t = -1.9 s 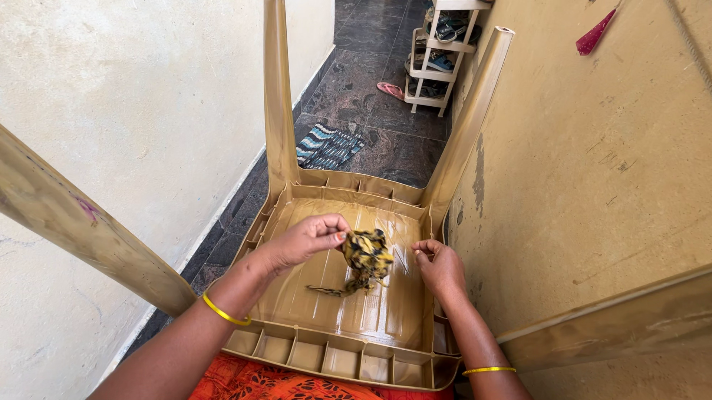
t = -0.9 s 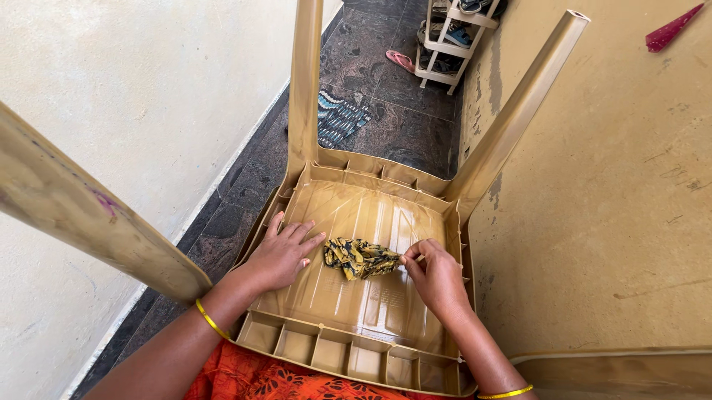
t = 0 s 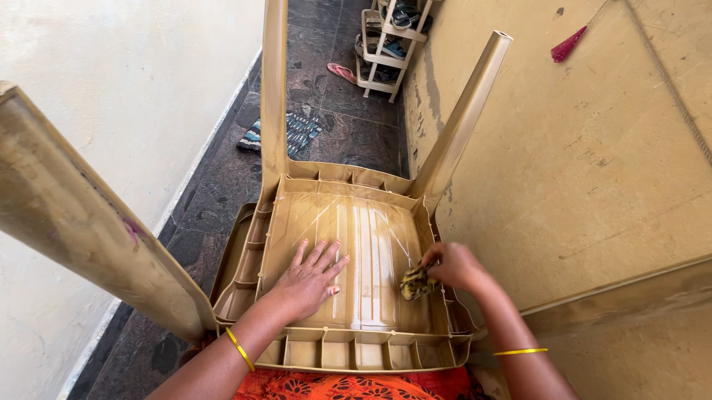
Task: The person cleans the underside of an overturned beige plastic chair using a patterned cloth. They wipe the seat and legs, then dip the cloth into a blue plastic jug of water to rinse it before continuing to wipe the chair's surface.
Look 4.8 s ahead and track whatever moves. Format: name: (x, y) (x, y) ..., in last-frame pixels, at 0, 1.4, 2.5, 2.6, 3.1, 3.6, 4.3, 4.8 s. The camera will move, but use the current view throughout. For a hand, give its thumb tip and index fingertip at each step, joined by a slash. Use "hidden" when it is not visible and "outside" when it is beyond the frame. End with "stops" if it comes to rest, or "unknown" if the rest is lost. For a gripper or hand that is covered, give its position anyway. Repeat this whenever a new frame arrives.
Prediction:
yellow and black patterned cloth: (417, 282) (443, 239) (457, 280) (459, 284) (441, 297) (419, 313) (283, 306) (434, 335)
left hand: (336, 290)/(347, 256) (334, 294)/(351, 261) (327, 294)/(346, 262) (327, 279)/(342, 246) (295, 238)/(274, 210) (293, 236)/(271, 211) stops
right hand: (431, 272)/(426, 263) (449, 251)/(448, 244) (464, 296)/(459, 297) (471, 313)/(467, 314) (470, 334)/(470, 333) (445, 326)/(433, 316) (298, 320)/(287, 310) (426, 327)/(416, 335)

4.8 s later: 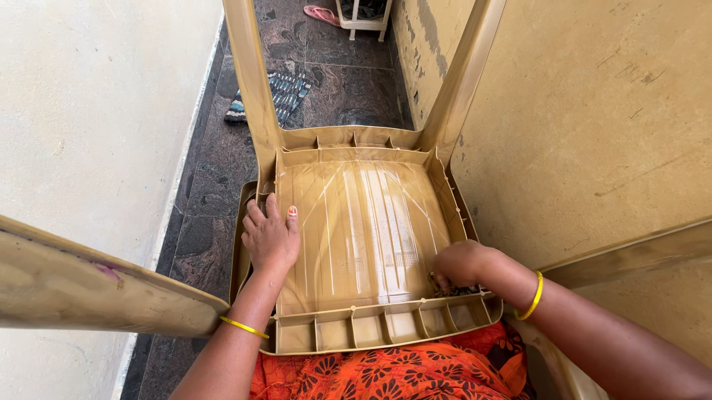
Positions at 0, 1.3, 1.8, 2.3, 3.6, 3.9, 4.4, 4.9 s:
yellow and black patterned cloth: (458, 288) (414, 160) (300, 167) (313, 257) (414, 235) (427, 196) (295, 139) (297, 142)
left hand: (292, 209)/(267, 196) (286, 205)/(266, 194) (275, 203)/(256, 190) (276, 201)/(263, 189) (322, 212)/(299, 183) (357, 231)/(350, 200) stops
right hand: (449, 280)/(440, 290) (389, 174)/(408, 159) (290, 192)/(288, 181) (338, 270)/(324, 277) (449, 248)/(446, 242) (436, 174)/(435, 169) (307, 136)/(292, 134) (302, 140)/(305, 131)

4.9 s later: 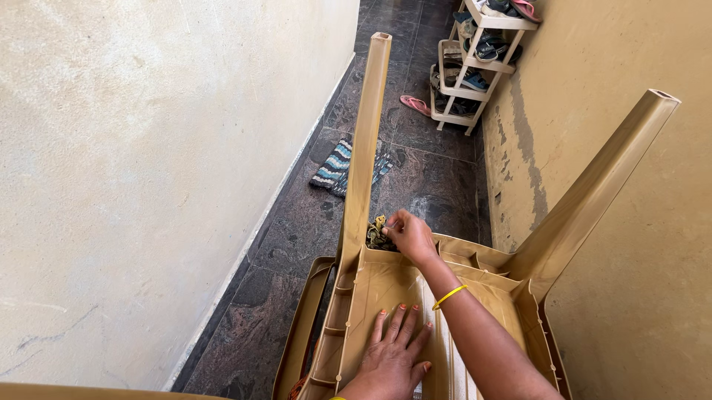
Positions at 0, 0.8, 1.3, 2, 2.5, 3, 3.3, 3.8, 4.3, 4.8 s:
yellow and black patterned cloth: (379, 234) (456, 242) (412, 246) (468, 247) (471, 260) (511, 269) (503, 248) (490, 256) (499, 255) (479, 263)
right hand: (385, 235)/(390, 225) (464, 220)/(469, 216) (411, 241)/(419, 251) (448, 259)/(442, 255) (479, 264)/(485, 263) (551, 258)/(549, 257) (477, 262)/(499, 273) (476, 261)/(496, 274) (515, 254)/(518, 252) (479, 264)/(484, 274)

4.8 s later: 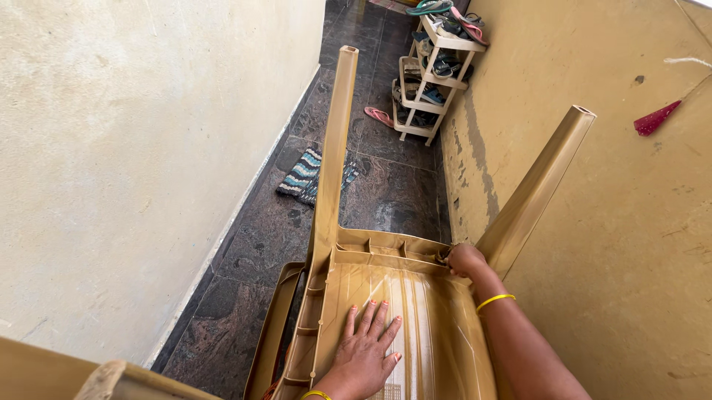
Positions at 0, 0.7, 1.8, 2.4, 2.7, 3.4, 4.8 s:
yellow and black patterned cloth: (445, 259) (407, 247) (435, 319) (446, 296) (383, 280) (355, 170) (325, 250)
left hand: (400, 356)/(398, 318) (399, 355)/(398, 317) (459, 371)/(455, 336) (467, 317)/(465, 295) (386, 287)/(384, 271) (344, 197)/(354, 176) (328, 261)/(317, 250)
right hand: (445, 260)/(449, 268) (410, 253)/(417, 254) (486, 327)/(481, 317) (507, 310)/(505, 297) (497, 314)/(492, 302) (475, 327)/(470, 315) (470, 329)/(465, 321)

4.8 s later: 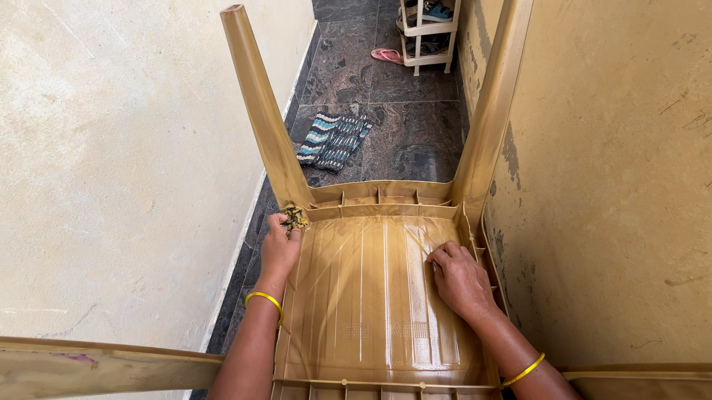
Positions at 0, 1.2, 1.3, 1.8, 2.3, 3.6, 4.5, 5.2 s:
yellow and black patterned cloth: (294, 219) (320, 257) (331, 245) (442, 255) (456, 360) (399, 284) (305, 232) (434, 254)
left hand: (297, 229)/(288, 221) (299, 237)/(294, 227) (329, 250)/(321, 243) (472, 329)/(467, 281) (443, 392)/(438, 378) (288, 261)/(270, 241) (282, 256)/(274, 247) (286, 258)/(273, 248)
right hand: (437, 269)/(432, 261) (436, 268)/(431, 263) (438, 262)/(431, 255) (470, 233)/(466, 224) (464, 237)/(459, 229) (414, 289)/(409, 271) (315, 241)/(308, 227) (455, 273)/(454, 268)

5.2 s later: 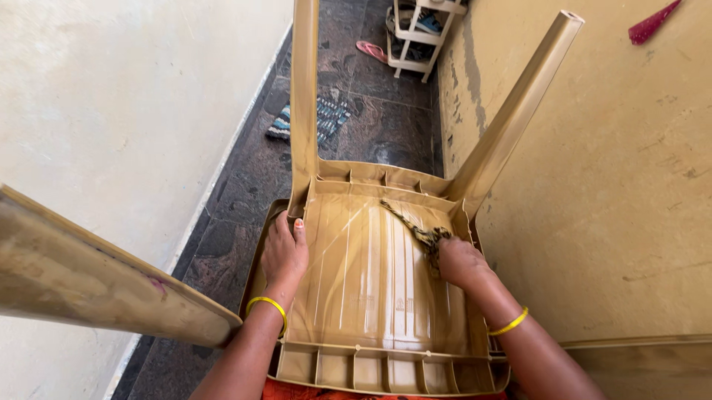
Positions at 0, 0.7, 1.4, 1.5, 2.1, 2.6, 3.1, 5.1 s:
yellow and black patterned cloth: (432, 241) (386, 334) (434, 246) (430, 243) (417, 217) (489, 170) (536, 79) (487, 270)
left hand: (300, 223)/(284, 212) (305, 223)/(284, 214) (332, 232)/(314, 202) (353, 243)/(341, 211) (382, 292)/(383, 258) (382, 289)/(383, 256) (382, 290)/(382, 255) (353, 247)/(345, 211)
right hand: (449, 260)/(447, 256) (363, 341)/(357, 341) (471, 252)/(468, 232) (457, 260)/(456, 239) (422, 232)/(421, 213) (472, 184)/(479, 179) (530, 93)/(528, 86) outside

